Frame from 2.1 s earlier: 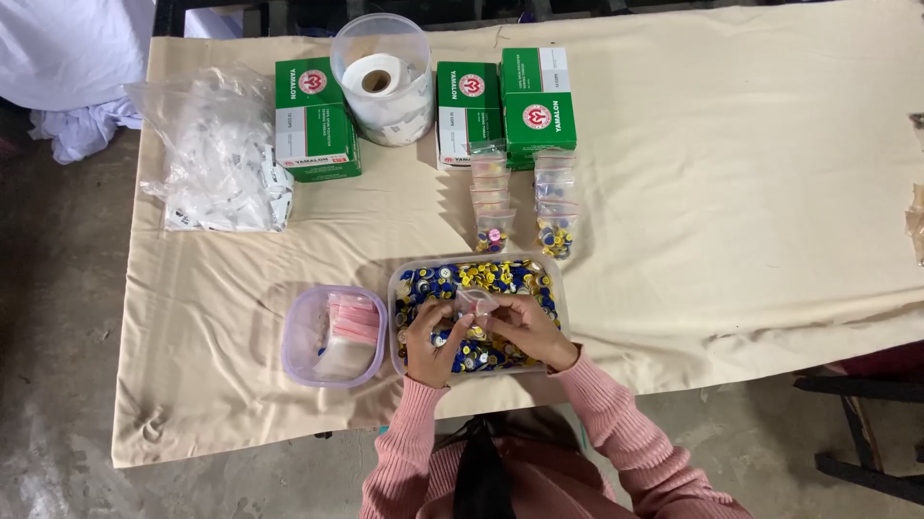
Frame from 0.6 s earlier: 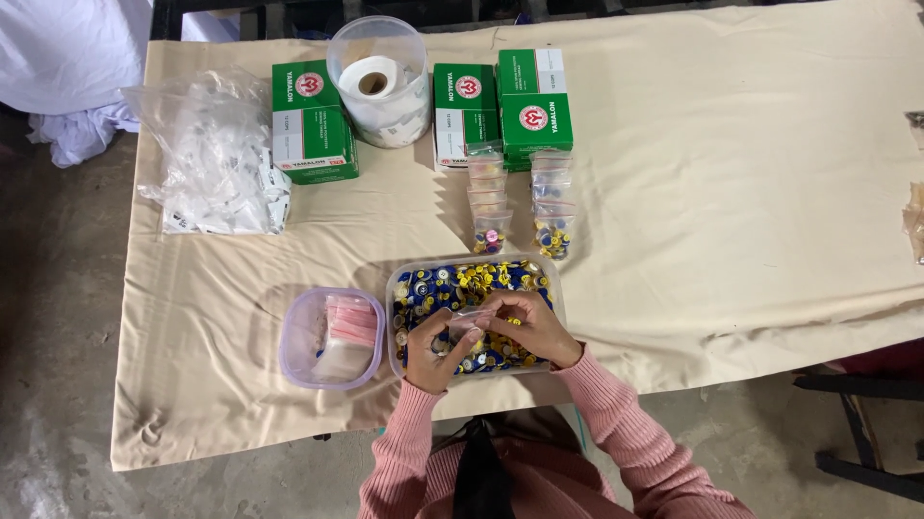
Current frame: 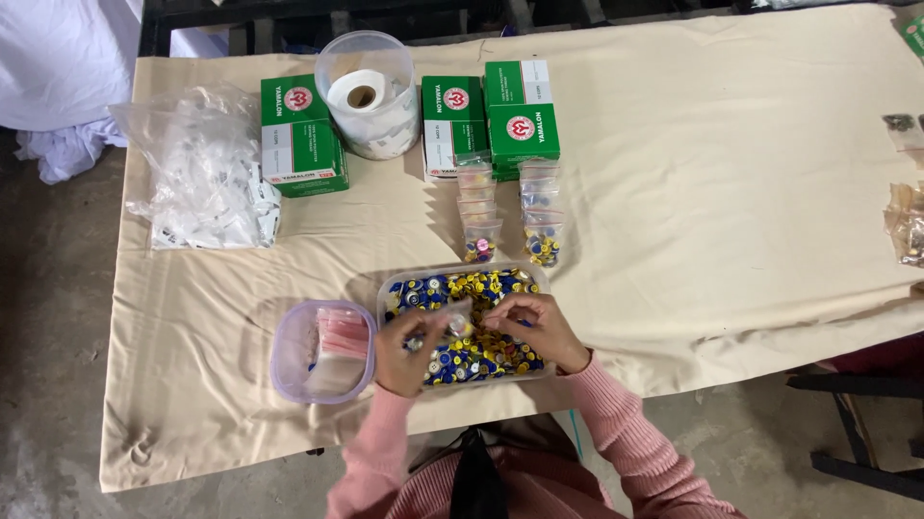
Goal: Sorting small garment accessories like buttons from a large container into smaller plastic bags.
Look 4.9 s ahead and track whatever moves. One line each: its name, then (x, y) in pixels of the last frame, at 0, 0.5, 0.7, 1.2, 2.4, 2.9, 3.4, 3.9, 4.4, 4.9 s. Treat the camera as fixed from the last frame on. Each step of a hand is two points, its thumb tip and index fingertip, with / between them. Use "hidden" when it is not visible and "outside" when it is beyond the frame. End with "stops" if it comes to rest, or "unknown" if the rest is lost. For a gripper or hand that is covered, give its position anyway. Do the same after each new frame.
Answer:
small zip bag filled with buttons: (456, 320) (423, 194) (432, 184) (442, 182) stops
small clear zip bag: hidden hidden hidden hidden hidden hidden (336, 339) (309, 344) (503, 333) (475, 343)
left hand: (445, 317)/(444, 326) (425, 183)/(422, 182) (435, 173)/(432, 172) (437, 198)/(432, 188) (427, 185)/(429, 182) (339, 203)/(336, 200) (328, 349)/(320, 346) (293, 346)/(290, 331) (482, 360)/(491, 353) (487, 356)/(482, 362)
right hand: (485, 322)/(484, 319) (547, 291)/(542, 294) (551, 297)/(546, 298) (550, 299)/(547, 300) (547, 300)/(544, 301) (550, 302)/(546, 303) (550, 306)/(545, 305) (543, 311)/(542, 305) (496, 345)/(503, 302) (476, 361)/(480, 345)

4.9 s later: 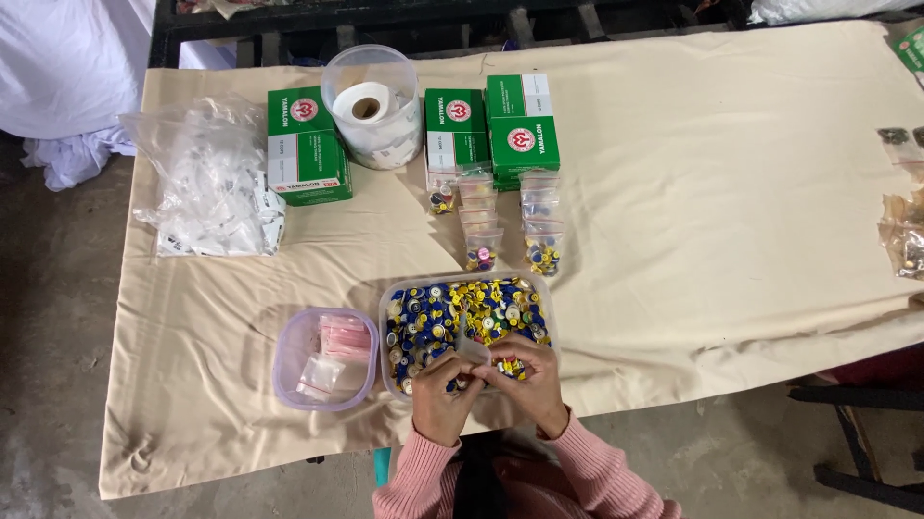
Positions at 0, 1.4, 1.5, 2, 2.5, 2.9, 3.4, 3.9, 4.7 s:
small clear zip bag: (474, 353) (489, 354) (490, 353) (494, 346) (485, 351) (472, 337) (461, 339) (461, 343) (464, 346)
left hand: (485, 366)/(480, 372) (464, 348)/(477, 337) (460, 346)/(476, 336) (492, 359)/(482, 331) (490, 355)/(486, 327) (477, 345)/(463, 324) (482, 343)/(456, 312) (485, 350)/(458, 320) (480, 352)/(462, 325)
right hand: (474, 372)/(478, 356) (504, 344)/(491, 352) (498, 352)/(492, 355) (502, 348)/(506, 344) (485, 352)/(492, 347) (498, 330)/(493, 315) (480, 357)/(484, 357) (502, 331)/(499, 329) (476, 339)/(469, 330)

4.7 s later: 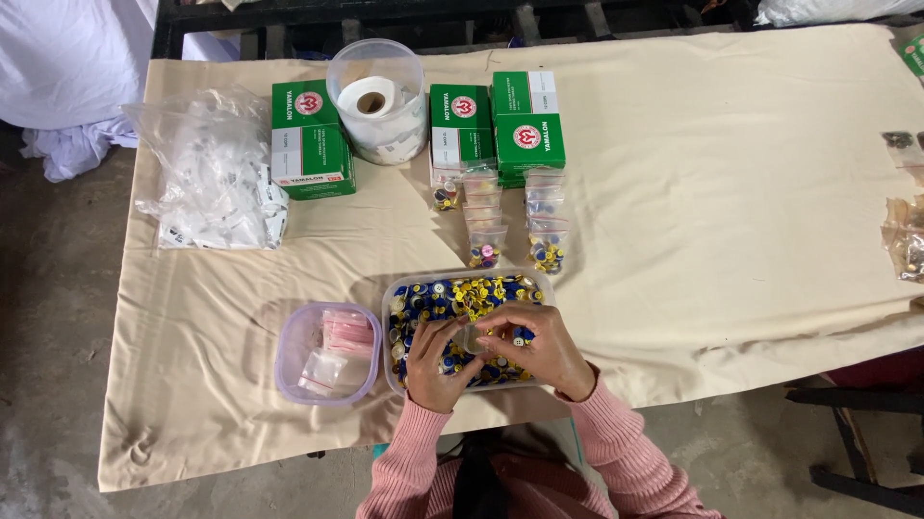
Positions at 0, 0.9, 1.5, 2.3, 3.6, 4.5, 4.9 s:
right hand: (482, 333)/(475, 324) (478, 324)/(478, 315) (486, 343)/(483, 340) (490, 345)/(489, 340) (479, 330)/(473, 326) (488, 324)/(484, 323) (499, 319)/(497, 309)

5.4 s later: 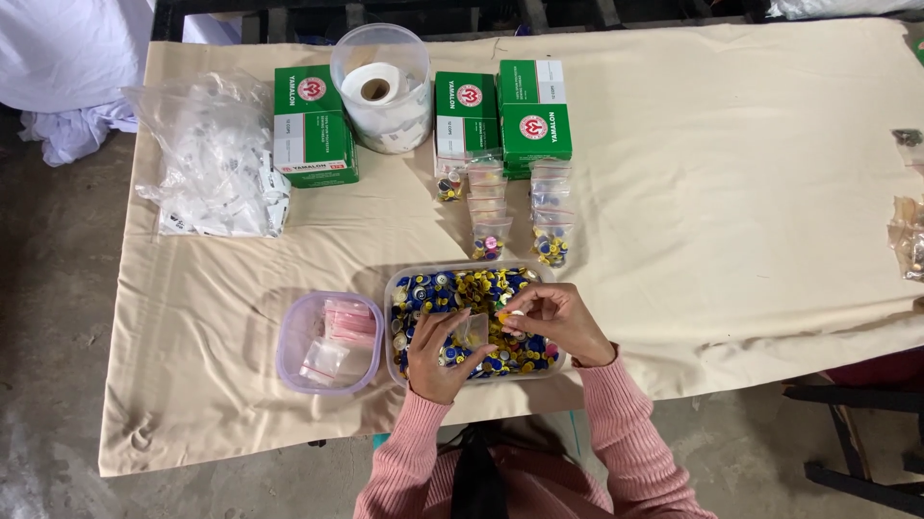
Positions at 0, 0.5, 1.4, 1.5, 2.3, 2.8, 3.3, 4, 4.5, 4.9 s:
pinch of small buttons: (504, 316) (488, 327) (496, 322) (492, 323) hidden hidden hidden hidden hidden hidden
right hand: (505, 320)/(503, 309) (484, 328)/(481, 318) (484, 323)/(479, 312) (478, 327)/(472, 306) (498, 330)/(493, 318) (502, 315)/(499, 313) (485, 338)/(481, 334) (490, 326)/(483, 319) stops

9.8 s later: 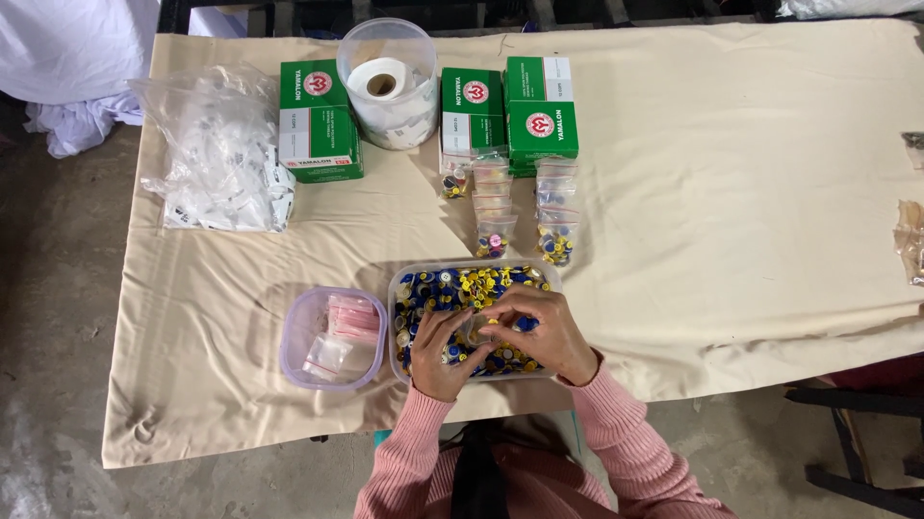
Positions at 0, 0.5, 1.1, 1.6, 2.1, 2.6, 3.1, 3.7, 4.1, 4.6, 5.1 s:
right hand: (483, 325)/(480, 310) (511, 321)/(514, 326) (499, 333)/(500, 331) (496, 327)/(498, 325) (504, 320)/(500, 316) (492, 321)/(488, 316) (486, 326)/(480, 310) (484, 329)/(480, 314) (504, 334)/(497, 316) (500, 320)/(495, 316) (497, 330)/(492, 324)

